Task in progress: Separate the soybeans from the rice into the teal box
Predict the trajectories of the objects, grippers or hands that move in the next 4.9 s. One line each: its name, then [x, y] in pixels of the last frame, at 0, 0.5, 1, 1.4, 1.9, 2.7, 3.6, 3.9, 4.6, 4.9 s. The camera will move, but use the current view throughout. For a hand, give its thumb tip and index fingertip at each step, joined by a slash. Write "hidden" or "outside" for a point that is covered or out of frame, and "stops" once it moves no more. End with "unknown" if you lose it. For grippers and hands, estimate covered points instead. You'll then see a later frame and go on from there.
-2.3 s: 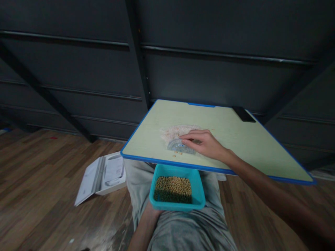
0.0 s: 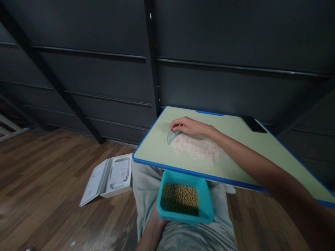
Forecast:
clear plastic protractor: [173, 135] [180, 138] [187, 133] [189, 132] [187, 136] [189, 143] [185, 147] [184, 150] [181, 156] [179, 159]
left hand: [171, 191]/[175, 187] [172, 190]/[172, 194] stops
right hand: [174, 130]/[171, 133] [181, 132]/[178, 135] [191, 127]/[187, 129] [192, 128]/[189, 129] [190, 133]/[188, 133] [191, 136]/[187, 137] [187, 144]/[183, 141] [186, 147]/[181, 143] [183, 152]/[176, 149] [181, 155]/[175, 151]

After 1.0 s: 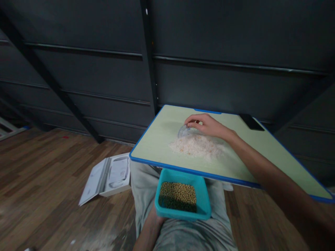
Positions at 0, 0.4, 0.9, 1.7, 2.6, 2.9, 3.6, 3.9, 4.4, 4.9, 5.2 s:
clear plastic protractor: [185, 131] [187, 131] [185, 135] [186, 141] [182, 145] [182, 148] [178, 154] [176, 158] [177, 156] [181, 159] [185, 145]
right hand: [189, 125]/[185, 127] [190, 126]/[187, 127] [188, 131]/[186, 131] [189, 134]/[185, 135] [185, 143]/[181, 139] [183, 145]/[178, 142] [180, 150]/[174, 147] [178, 153]/[172, 150] [181, 152]/[173, 148] [184, 155]/[175, 152] [189, 142]/[181, 140]

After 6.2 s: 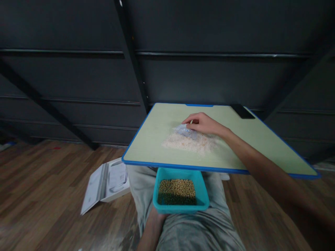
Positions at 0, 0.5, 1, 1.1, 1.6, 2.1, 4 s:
clear plastic protractor: [185, 131] [183, 138] [181, 141] [181, 142] [181, 142] [180, 146] [176, 154]
right hand: [187, 127]/[182, 126] [183, 133]/[177, 132] [183, 137]/[175, 137] [182, 138]/[175, 138] [182, 137]/[174, 138] [180, 141]/[173, 141] [176, 151]/[168, 150]

